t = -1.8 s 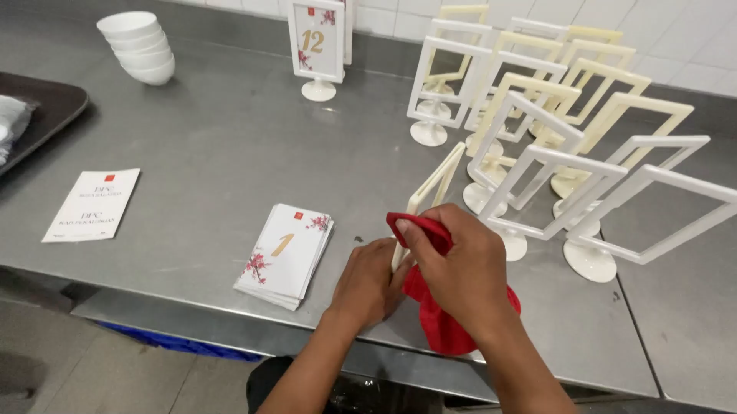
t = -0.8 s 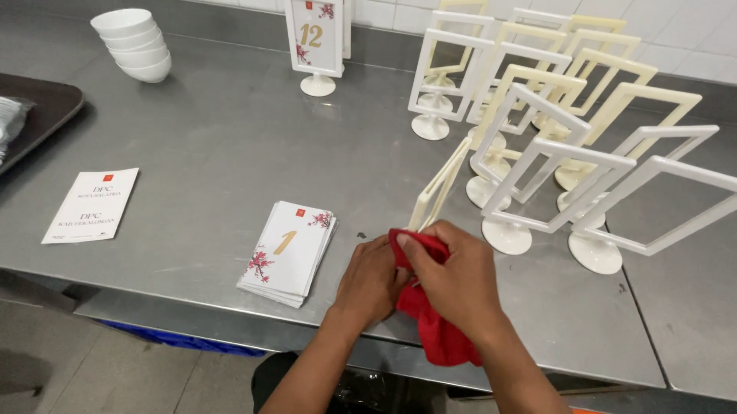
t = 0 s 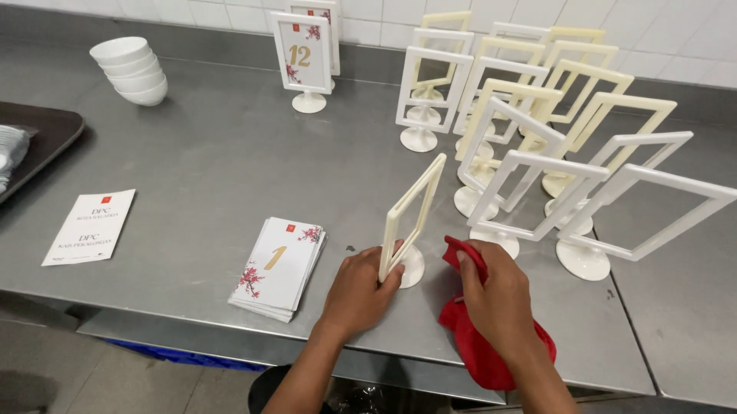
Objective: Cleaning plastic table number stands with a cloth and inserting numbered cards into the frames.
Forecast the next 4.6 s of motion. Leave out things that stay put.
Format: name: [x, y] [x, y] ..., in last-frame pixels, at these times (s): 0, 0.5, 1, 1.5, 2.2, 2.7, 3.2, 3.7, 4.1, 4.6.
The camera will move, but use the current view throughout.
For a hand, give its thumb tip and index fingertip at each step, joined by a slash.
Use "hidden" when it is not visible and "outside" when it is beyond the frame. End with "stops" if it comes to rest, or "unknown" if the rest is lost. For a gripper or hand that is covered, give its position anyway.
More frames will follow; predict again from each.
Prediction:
red cleaning cloth: [478, 339] [472, 345] [475, 348] [454, 257] [414, 282] [461, 337] [522, 310] [498, 295] [492, 294] [471, 306]
left hand: [398, 267]/[404, 246] [390, 267]/[399, 241] [403, 264]/[391, 222] [396, 253]/[404, 236] [392, 254]/[403, 236] [393, 254]/[400, 235] [389, 265]/[400, 232] [393, 262]/[405, 235] [390, 263]/[403, 235] [392, 249]/[404, 234]
right hand: [467, 258]/[459, 242] [448, 278]/[454, 253] [459, 279]/[455, 255] [489, 220]/[487, 187] [432, 239]/[427, 199] [460, 284]/[429, 252] [454, 278]/[440, 253] [433, 285]/[412, 262] [427, 290]/[410, 266] [392, 305]/[380, 284]

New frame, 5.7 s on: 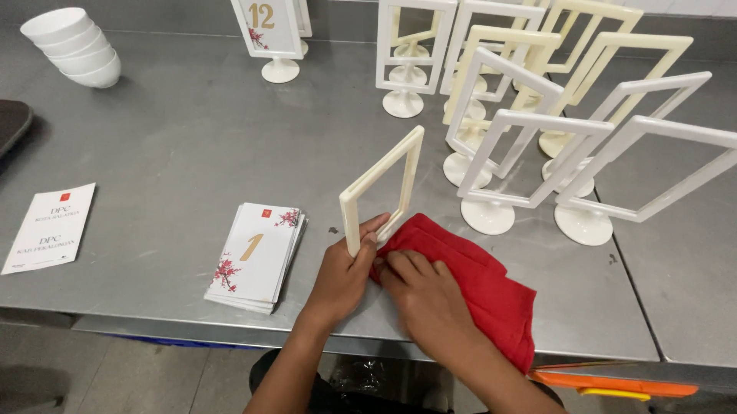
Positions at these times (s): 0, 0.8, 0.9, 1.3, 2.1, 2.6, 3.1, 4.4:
red cleaning cloth: [478, 287] [482, 288] [474, 287] [486, 255] [486, 279] [486, 270] [475, 285] [516, 280]
cream plastic table number stand: [382, 195] [380, 197] [379, 197] [384, 200] [376, 194] [377, 193] [373, 191] [363, 198]
left hand: [370, 236]/[388, 217] [370, 236]/[389, 216] [371, 237]/[390, 217] [372, 230]/[392, 211] [371, 230]/[388, 206] [369, 234]/[386, 206] [371, 238]/[390, 213] [339, 238]/[358, 246]
right hand: [402, 290]/[379, 268] [407, 291]/[389, 258] [396, 293]/[378, 271] [415, 250]/[394, 241] [411, 271]/[393, 247] [418, 261]/[389, 255] [397, 295]/[375, 271] [447, 275]/[427, 247]

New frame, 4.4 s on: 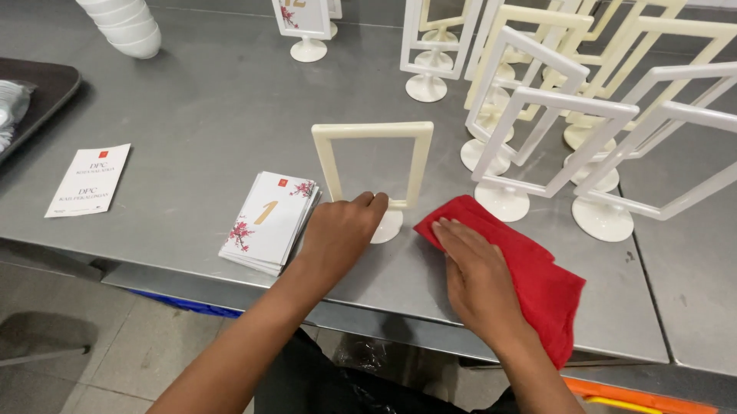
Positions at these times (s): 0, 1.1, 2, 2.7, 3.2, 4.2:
red cleaning cloth: [521, 267] [466, 265] [475, 248] [495, 269] [471, 260] [438, 257]
left hand: [348, 212]/[365, 221] [364, 203]/[370, 217] [368, 203]/[375, 208] [375, 210]/[381, 206] [366, 218]/[377, 196] [344, 218]/[353, 201]
right hand: [451, 257]/[433, 227] [391, 264]/[367, 250] [406, 232]/[386, 210] [434, 236]/[429, 202] [396, 236]/[399, 215] [359, 225]/[350, 210]

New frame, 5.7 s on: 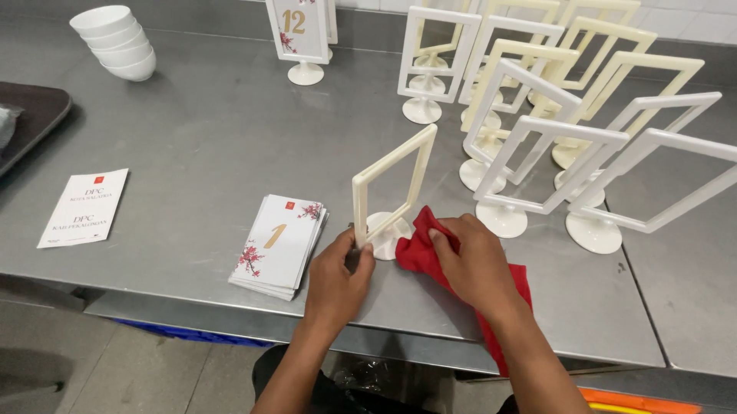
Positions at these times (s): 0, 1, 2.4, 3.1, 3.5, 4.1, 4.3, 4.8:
red cleaning cloth: [443, 267] [430, 259] [445, 249] [361, 214] [388, 260] [399, 203] [402, 210] [407, 272]
left hand: [368, 245]/[366, 230] [379, 228]/[383, 216] [383, 232]/[386, 219] [371, 239]/[377, 242] [382, 236]/[387, 221] stops
right hand: [439, 233]/[434, 229] [418, 207]/[414, 234] [455, 224]/[461, 217] [374, 225]/[368, 198] [420, 223]/[415, 183] [417, 171]/[390, 138] [433, 166]/[414, 108] [419, 224]/[401, 229]

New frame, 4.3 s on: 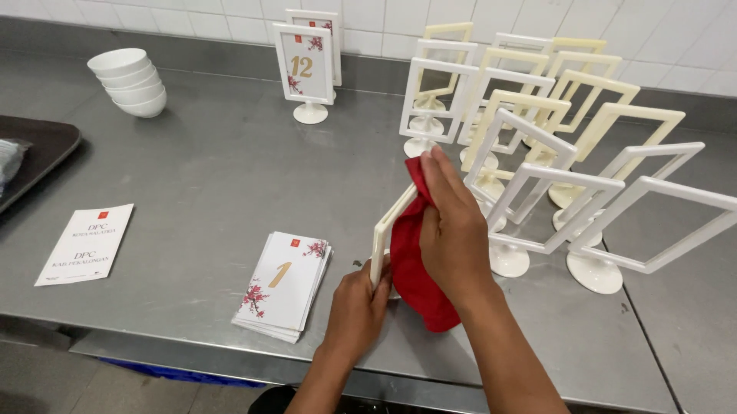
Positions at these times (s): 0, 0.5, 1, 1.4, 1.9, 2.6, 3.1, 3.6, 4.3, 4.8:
red cleaning cloth: [415, 253] [421, 319] [474, 335] [479, 384] [660, 368] [612, 310] [539, 345] stops
cream plastic table number stand: [394, 224] [401, 226] [402, 230] [402, 228] [401, 227] [398, 228] [398, 228] [398, 228] [398, 228] [408, 249]
clear plastic sheet: hidden hidden hidden hidden hidden hidden [273, 275] [227, 243] [550, 314] [569, 219]
left hand: [387, 279]/[394, 261] [388, 276]/[389, 258] [388, 281]/[385, 257] [375, 285]/[384, 254] [378, 286]/[377, 243] [274, 303]/[260, 274] [270, 284]/[241, 277] [238, 268]/[229, 282] [406, 316]/[366, 283] [379, 271]/[389, 274]
right hand: [443, 209]/[425, 155] [427, 264]/[409, 269] [483, 286]/[466, 247] [451, 325]/[437, 276] [669, 320]/[652, 286] [553, 338]/[551, 305] [493, 342]/[494, 308] [499, 346]/[497, 309] [525, 356]/[524, 346] [583, 271]/[579, 265]

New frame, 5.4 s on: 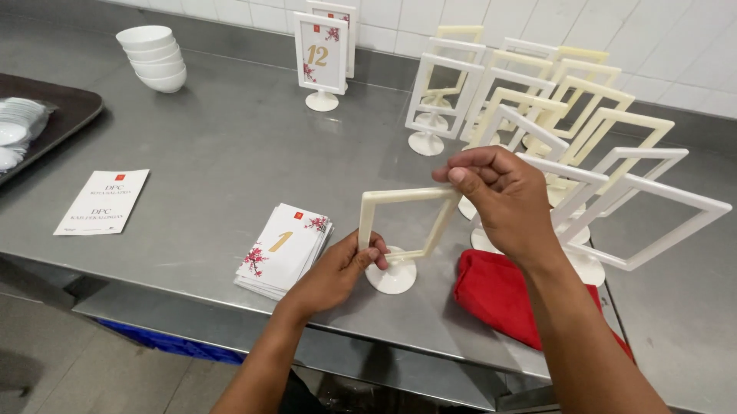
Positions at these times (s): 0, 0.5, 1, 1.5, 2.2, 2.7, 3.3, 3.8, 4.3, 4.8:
red cleaning cloth: [507, 299] [507, 299] [507, 299] [507, 299] [507, 299] [507, 299] [552, 310] [660, 306] [726, 356] [641, 295]
clear plastic sheet: [424, 155] [418, 154] [414, 164] [417, 198] [403, 221] stops
number 1 card with blossoms: [282, 246] [282, 246] [282, 246] [282, 246] [282, 246] [283, 247] [270, 239] [223, 254] [477, 332] [491, 344]
left hand: [374, 247]/[386, 251] [376, 247]/[386, 251] [389, 250]/[382, 227] [393, 223]/[390, 224] [380, 259]/[374, 247] [274, 245]/[247, 245] [261, 242]/[241, 248] [212, 267]/[222, 263] [466, 338]/[464, 346] [489, 303]/[514, 290]
right hand: [453, 171]/[452, 159] [447, 169]/[446, 158] [440, 189]/[434, 178] [464, 180]/[492, 111] [440, 208]/[437, 178] [510, 323]/[517, 276] [508, 332]/[503, 300] [688, 297]/[652, 284] [664, 345]/[662, 328] [516, 350]/[528, 301]

